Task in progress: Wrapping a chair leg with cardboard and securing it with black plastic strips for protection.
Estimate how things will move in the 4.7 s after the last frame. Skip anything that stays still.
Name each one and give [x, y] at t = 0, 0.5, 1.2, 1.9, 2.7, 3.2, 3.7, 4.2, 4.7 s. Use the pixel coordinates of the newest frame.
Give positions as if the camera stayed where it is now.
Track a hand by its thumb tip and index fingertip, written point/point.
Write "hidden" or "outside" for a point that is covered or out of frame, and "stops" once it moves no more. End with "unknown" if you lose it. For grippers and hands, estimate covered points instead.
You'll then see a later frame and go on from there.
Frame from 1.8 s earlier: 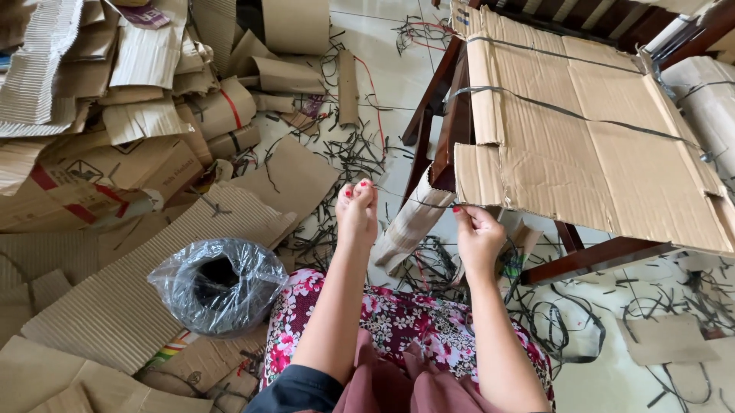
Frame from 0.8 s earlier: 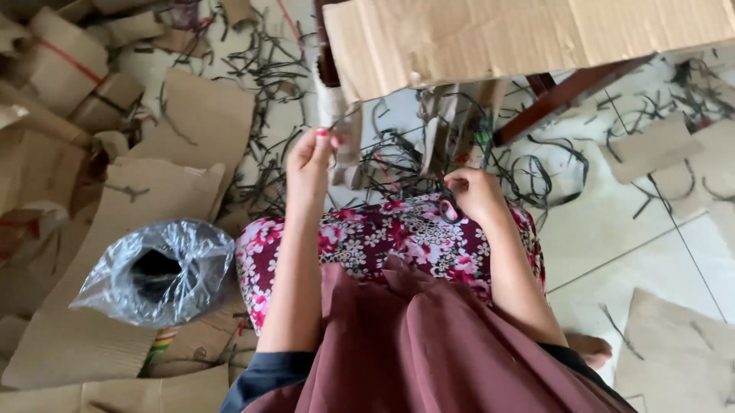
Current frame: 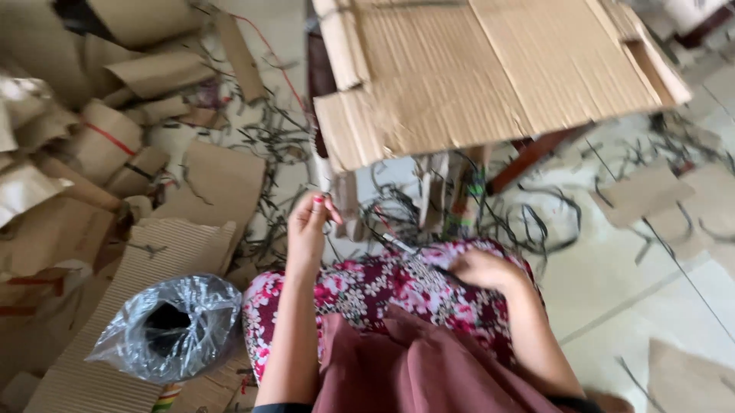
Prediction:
black-handled scissors: [423, 259] [379, 234] [366, 226] [356, 222] [410, 258] [409, 256] [398, 252] [381, 246] [381, 246]
thin black plastic strip: [327, 193] [330, 187] [327, 191] [334, 187] [325, 174] stops
thin black plastic strip: hidden hidden hidden hidden hidden hidden [334, 242] [350, 247] [360, 218]
left hand: [318, 192]/[333, 206] [319, 200]/[333, 219] [321, 204]/[337, 218] [338, 209]/[348, 224] [252, 234]/[256, 231] [331, 265]/[329, 268] [333, 263]/[334, 249] [319, 257]/[326, 256] [313, 216]/[318, 225]
right hand: [453, 275]/[454, 272] [405, 272]/[379, 259] [396, 259]/[372, 257] [386, 259]/[371, 260] [409, 270]/[418, 276] [407, 283]/[426, 282] [357, 269]/[349, 243] [384, 231]/[378, 234] [413, 215]/[414, 214]

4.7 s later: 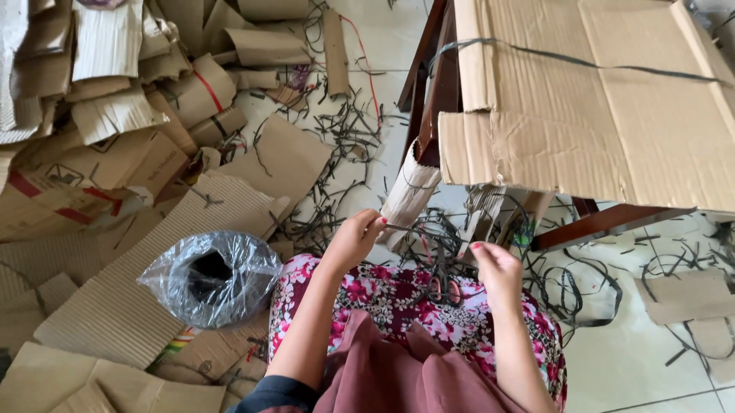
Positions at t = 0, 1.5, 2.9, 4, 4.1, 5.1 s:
thin black plastic strip: [423, 233] [401, 213] [393, 217] stops
left hand: [383, 218]/[383, 228] [369, 181]/[377, 173] [351, 188]/[361, 189] [362, 212]/[364, 219] [369, 216]/[369, 222] [392, 229]/[401, 224]
right hand: [474, 245]/[474, 244] [453, 188]/[424, 177] [423, 211]/[426, 195] [420, 223]/[417, 219] [419, 225]/[415, 220] [395, 242]/[390, 231]

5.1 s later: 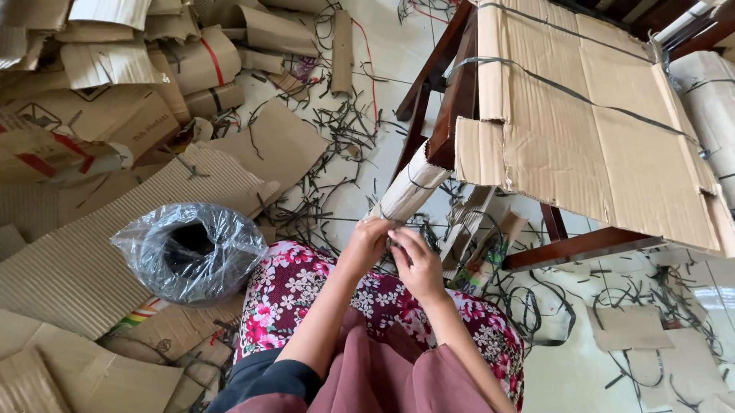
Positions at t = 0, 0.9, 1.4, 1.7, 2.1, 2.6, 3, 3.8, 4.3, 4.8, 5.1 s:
thin black plastic strip: [388, 224] [389, 220] [385, 221] [389, 221] [395, 217] [396, 211] [394, 212] [393, 219] [402, 221] [397, 214] [394, 215]
left hand: [389, 233]/[398, 230] [387, 209]/[391, 185] [384, 232]/[389, 234] [375, 214]/[380, 222] [366, 200]/[372, 207] [358, 204]/[373, 206] [393, 212]/[386, 206] [395, 220]/[396, 217] [395, 219]/[393, 217] [397, 215]/[390, 219] [394, 221]/[385, 208]
right hand: [392, 246]/[390, 234] [388, 231]/[386, 229] [392, 237]/[389, 230] [398, 230]/[397, 233] [409, 232]/[410, 236] [410, 222]/[409, 226] [404, 222]/[403, 227] [394, 236]/[392, 244] [406, 225]/[410, 216] [404, 224]/[397, 222] [405, 225]/[398, 224]

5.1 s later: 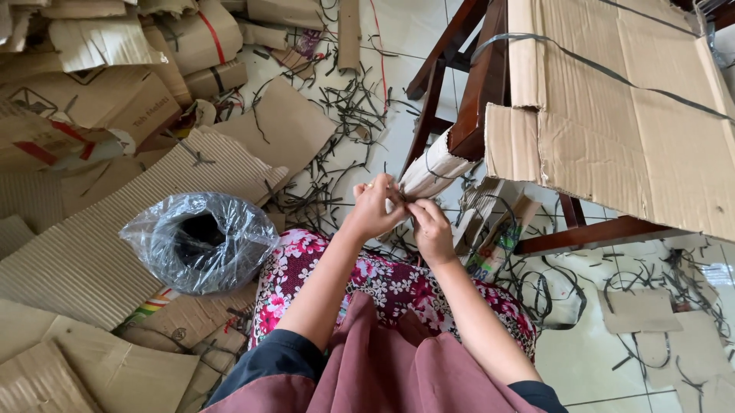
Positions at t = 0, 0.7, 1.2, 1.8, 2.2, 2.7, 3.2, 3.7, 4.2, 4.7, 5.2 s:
black-handled scissors: hidden hidden hidden hidden [425, 241] [427, 254] [439, 260] [441, 295] [442, 284] [436, 291] [444, 285]
left hand: [403, 203]/[393, 189] [395, 203]/[379, 194] [389, 198]/[368, 197] [364, 188]/[356, 194] [410, 273]/[406, 263] [417, 326]/[393, 319] [421, 247]/[419, 244] [406, 200]/[411, 204] [383, 201]/[419, 209] [396, 193]/[423, 206] [402, 206]/[403, 217]
right hand: [414, 207]/[407, 205] [401, 210]/[399, 208] [396, 214]/[395, 210] [417, 215]/[417, 215] [438, 256]/[434, 253] [418, 270]/[425, 272] [438, 261]/[435, 280] [470, 308]/[436, 328] [473, 302]/[427, 311] [451, 296]/[433, 313] [471, 305]/[438, 320]

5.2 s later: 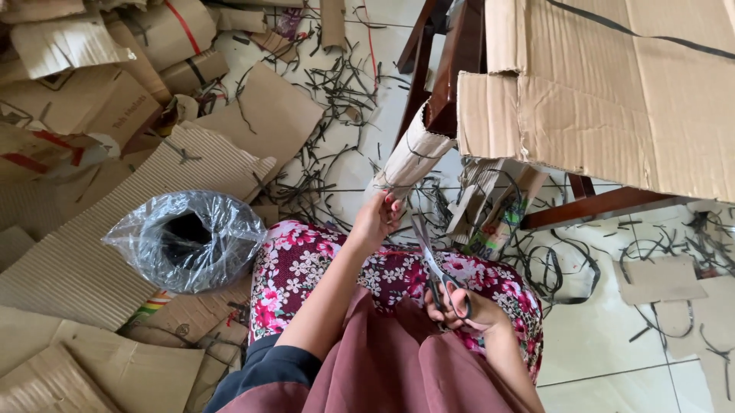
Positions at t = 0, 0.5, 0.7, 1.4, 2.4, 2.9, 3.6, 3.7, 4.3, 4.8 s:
black-handled scissors: [434, 265] [420, 239] [422, 238] [433, 259] [430, 249] [409, 250] [405, 244] [403, 235] hidden hidden
wide black plastic strip: hidden hidden hidden hidden hidden hidden [330, 190] [342, 206] [418, 235] [429, 251]
left hand: [387, 188]/[389, 199] [389, 199]/[393, 213] [385, 200]/[392, 213] [387, 197]/[382, 190] [369, 214]/[365, 208] [328, 212]/[331, 207] [328, 200]/[320, 180] [340, 213]/[331, 189] [427, 252]/[392, 234] [438, 254]/[428, 251]
right hand: [460, 284]/[431, 300] [449, 259]/[427, 271] [448, 254]/[430, 270] [438, 285]/[446, 288] [428, 266]/[440, 279] [407, 275]/[420, 281] [402, 264]/[413, 258] [402, 249]/[403, 243] [424, 244]/[419, 245] [440, 251]/[431, 253]

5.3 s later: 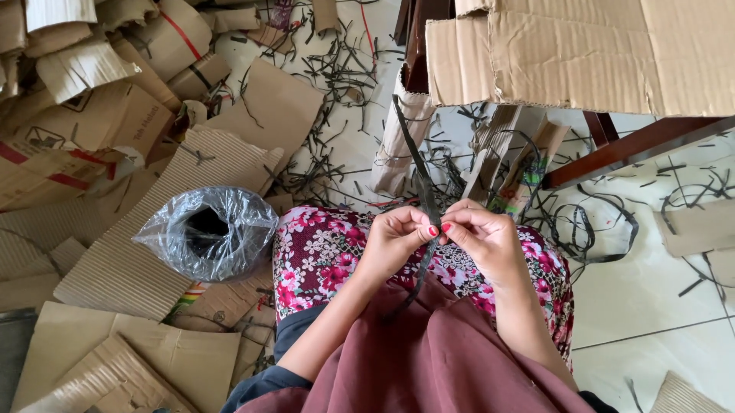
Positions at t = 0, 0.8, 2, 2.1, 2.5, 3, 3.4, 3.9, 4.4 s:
wide black plastic strip: [434, 220] [417, 217] [423, 222] [422, 220] [418, 216] stops
left hand: [444, 226]/[436, 225] [413, 228]/[418, 221] [428, 222]/[425, 213] [427, 222]/[423, 210] [428, 213]/[426, 206] [431, 212]/[426, 204] [431, 213]/[428, 204] [425, 215]/[424, 194] [421, 224]/[417, 213]
right hand: [440, 226]/[437, 229] [419, 223]/[423, 215] [435, 226]/[438, 221] [436, 218]/[435, 219] [419, 225]/[425, 220] [417, 217]/[426, 214] [412, 219]/[426, 223] [413, 223]/[423, 216] [418, 219]/[426, 217]

